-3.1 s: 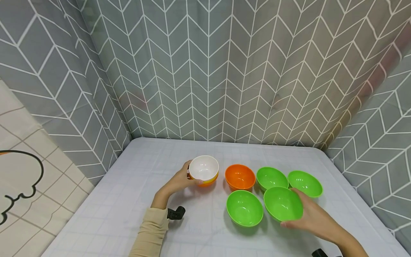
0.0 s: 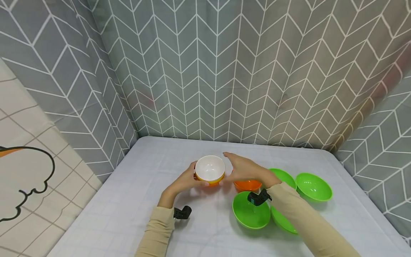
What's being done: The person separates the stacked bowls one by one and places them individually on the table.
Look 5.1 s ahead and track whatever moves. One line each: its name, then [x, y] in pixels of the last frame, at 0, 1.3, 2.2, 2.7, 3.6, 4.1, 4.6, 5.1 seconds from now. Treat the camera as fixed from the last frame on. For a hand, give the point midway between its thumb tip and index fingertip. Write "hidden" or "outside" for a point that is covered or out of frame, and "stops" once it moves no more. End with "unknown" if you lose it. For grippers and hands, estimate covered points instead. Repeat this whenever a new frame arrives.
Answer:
white plastic bowl: [210, 168] [208, 168] [213, 163] [225, 167] [241, 180] [257, 185] [277, 190] [304, 197]
right hand: [220, 168] [207, 171] [214, 161] [226, 166] [244, 180] [259, 184] [277, 190] [305, 197]

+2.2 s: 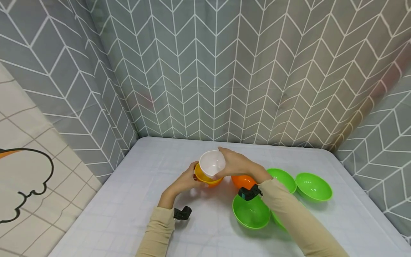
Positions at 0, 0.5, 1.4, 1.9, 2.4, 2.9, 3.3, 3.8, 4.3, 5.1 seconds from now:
white plastic bowl: [213, 163] [225, 167] [242, 180] [257, 185] [277, 191] [304, 197] [333, 207] [341, 218] [335, 222] [334, 222]
right hand: [214, 162] [226, 166] [244, 180] [259, 185] [278, 190] [305, 197] [335, 207] [344, 217] [339, 222] [340, 214]

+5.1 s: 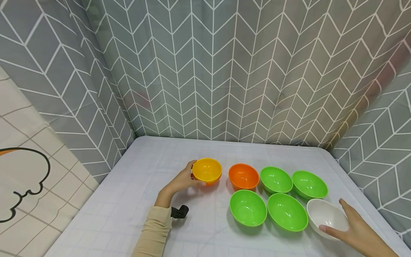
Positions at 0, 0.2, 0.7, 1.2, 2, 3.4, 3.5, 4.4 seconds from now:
right hand: [335, 212] [333, 204] [290, 186] [257, 175] [219, 165] [204, 168] [204, 168] [210, 166]

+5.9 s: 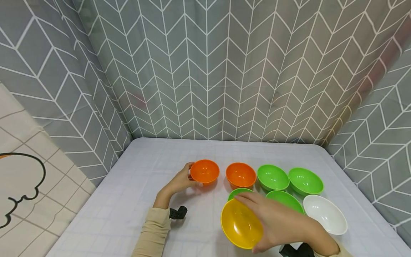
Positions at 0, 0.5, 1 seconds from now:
yellow plastic bowl: [243, 223] [249, 236] [247, 243]
right hand: [241, 224] [245, 238] [241, 246]

